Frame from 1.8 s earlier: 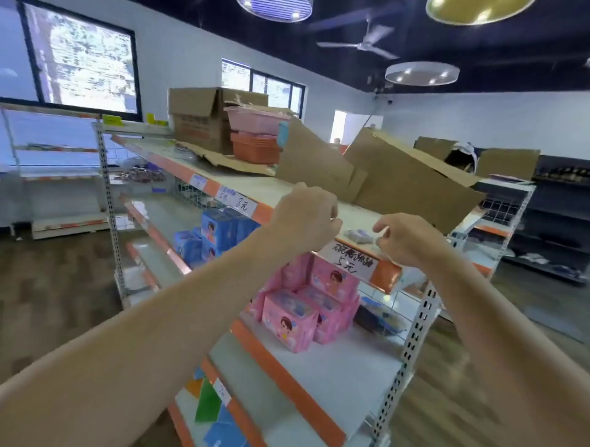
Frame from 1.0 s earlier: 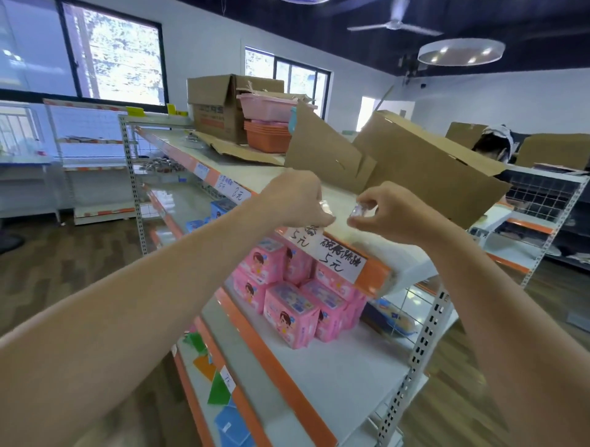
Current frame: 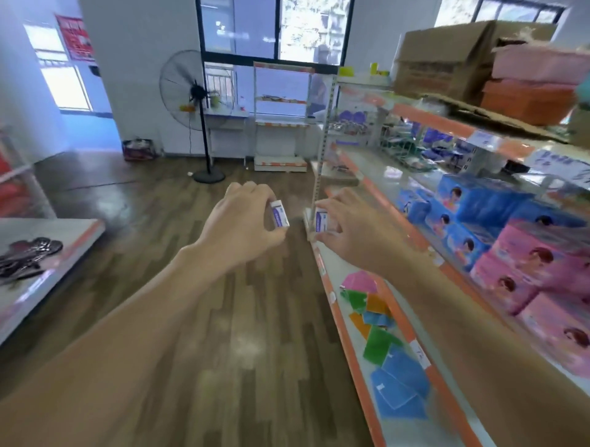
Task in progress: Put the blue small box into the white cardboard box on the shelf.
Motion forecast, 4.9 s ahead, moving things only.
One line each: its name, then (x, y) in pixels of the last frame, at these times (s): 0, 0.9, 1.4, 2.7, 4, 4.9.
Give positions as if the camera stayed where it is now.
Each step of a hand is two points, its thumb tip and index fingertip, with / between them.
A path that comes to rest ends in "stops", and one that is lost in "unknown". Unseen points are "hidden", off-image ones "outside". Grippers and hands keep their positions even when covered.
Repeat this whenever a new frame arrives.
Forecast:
small blue and white box: (278, 214) (244, 140) (235, 120) (266, 99) (334, 104) (362, 112)
small blue and white box: (321, 221) (262, 141) (247, 120) (273, 102) (334, 109) (357, 115)
left hand: (289, 221)/(276, 196) (248, 142)/(242, 134) (238, 120)/(235, 115) (267, 100)/(267, 97) (332, 105)/(335, 104) (359, 114)/(364, 111)
right hand: (311, 232)/(314, 197) (259, 145)/(259, 132) (245, 123)/(247, 113) (271, 105)/(275, 101) (333, 110)/(338, 108) (355, 116)/(360, 113)

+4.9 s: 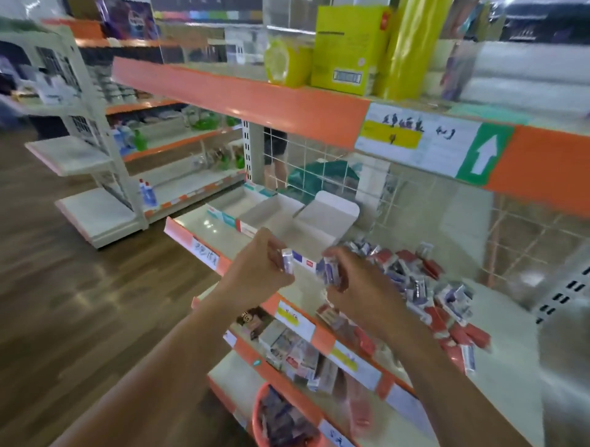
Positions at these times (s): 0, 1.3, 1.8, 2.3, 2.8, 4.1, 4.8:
small blue and white box: (288, 261) hidden (297, 224) (297, 223) (294, 221) (290, 215) (290, 215)
small blue and white box: (331, 271) (323, 232) (319, 239) (319, 238) (317, 238) stops
left hand: (289, 277)/(284, 249) (303, 221)/(303, 213) (307, 227)/(305, 223) (303, 227)/(305, 226) (304, 229)/(310, 226) (367, 254)/(370, 258) (363, 268)/(382, 250)
right hand: (329, 284)/(321, 255) (326, 229)/(325, 223) (320, 237)/(322, 236) (320, 234)/(320, 232) (322, 234)/(317, 230) (389, 273)/(390, 274) (385, 300)/(395, 292)

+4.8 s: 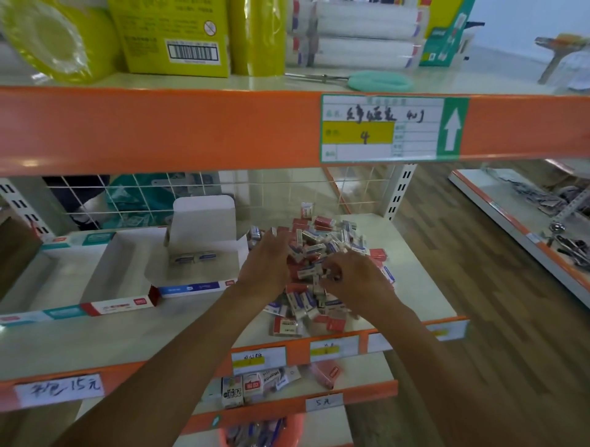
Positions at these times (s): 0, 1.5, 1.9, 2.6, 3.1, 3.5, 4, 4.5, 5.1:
small blue and white box: hidden (201, 245) (201, 256) (201, 257) (205, 255) (205, 257) (183, 268) stops
left hand: (286, 261)/(290, 234) (192, 250)/(193, 232) (187, 254)/(195, 251) (196, 254)/(196, 247) (198, 247)/(187, 248) (196, 253)/(188, 252) (237, 241)/(238, 244) (265, 248)/(274, 242) (260, 238)/(260, 233)
right hand: (322, 276)/(322, 263) (231, 243)/(225, 236) (238, 241)/(232, 236) (231, 245)/(229, 240) (223, 247)/(225, 241) (231, 250)/(229, 244) (265, 240)/(262, 237) (307, 249)/(302, 240) (296, 228)/(290, 212)

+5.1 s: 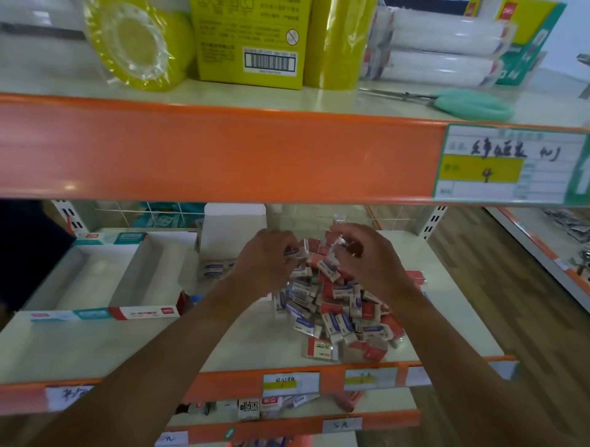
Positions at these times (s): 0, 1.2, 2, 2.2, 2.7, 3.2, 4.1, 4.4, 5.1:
small blue and white box: (297, 253) (228, 266) (236, 267) (237, 268) (239, 268) (238, 266) hidden hidden hidden
small blue and white box: (339, 243) (253, 264) (256, 266) (256, 267) (256, 267) (256, 265) hidden hidden hidden
left hand: (296, 252)/(296, 247) (227, 256)/(226, 254) (242, 262)/(233, 255) (242, 264)/(234, 256) (238, 265)/(234, 262) (237, 267)/(235, 264) (277, 256)/(279, 256) (306, 268)/(312, 264) (293, 247)/(296, 242)
right hand: (336, 245)/(330, 228) (255, 265)/(248, 254) (257, 265)/(255, 256) (257, 266)/(257, 257) (257, 265)/(257, 258) (256, 262)/(259, 259) (301, 250)/(296, 246) (323, 269)/(327, 266) (314, 252)/(307, 231)

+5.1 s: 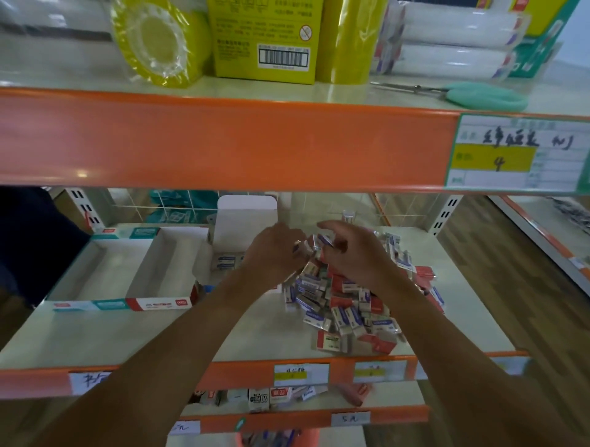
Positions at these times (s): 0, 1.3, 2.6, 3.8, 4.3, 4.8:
small blue and white box: (301, 246) (225, 268) (223, 270) stops
small blue and white box: (324, 241) (251, 265) (246, 269) stops
left hand: (303, 241)/(306, 237) (234, 268)/(225, 245) (230, 265)/(226, 252) (324, 276)/(326, 276) (321, 272)/(322, 264) (300, 262)/(289, 245)
right hand: (324, 247)/(317, 226) (249, 272)/(249, 261) (252, 268)/(248, 261) (353, 282)/(347, 266) (357, 280)/(355, 264) (310, 263)/(313, 245)

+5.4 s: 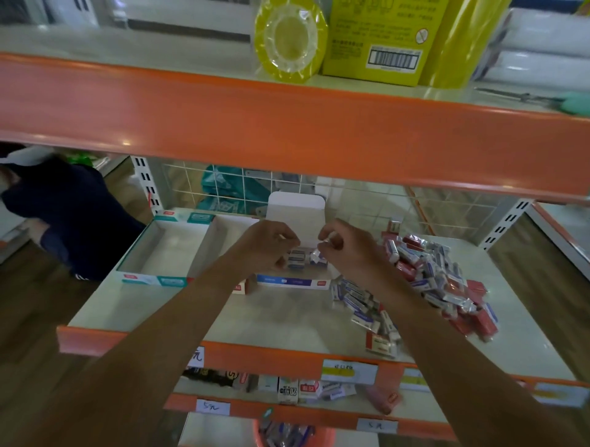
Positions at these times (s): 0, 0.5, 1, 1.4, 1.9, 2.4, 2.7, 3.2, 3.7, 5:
small blue and white box: (319, 252) (294, 256) (290, 262) (292, 262) (276, 266) (277, 265) (276, 263) (275, 263) hidden (276, 270)
small blue and white box: (317, 256) (316, 260) (317, 265) (316, 263) (297, 268) (296, 266) (296, 266) (296, 266) hidden hidden
left hand: (296, 241)/(297, 243) (290, 257)/(289, 252) (299, 268)/(292, 252) (292, 267)/(289, 249) (279, 258)/(276, 243) (284, 257)/(281, 240) (283, 266)/(280, 245) (277, 264)/(277, 249) (317, 248)/(307, 247) (369, 275)/(364, 273)
right hand: (320, 245)/(320, 241) (318, 266)/(319, 254) (320, 268)/(315, 252) (318, 266)/(315, 256) (317, 261)/(314, 258) (316, 260)/(313, 256) (316, 260)/(313, 256) (315, 260)/(313, 257) (340, 248)/(339, 244) (405, 264)/(398, 249)

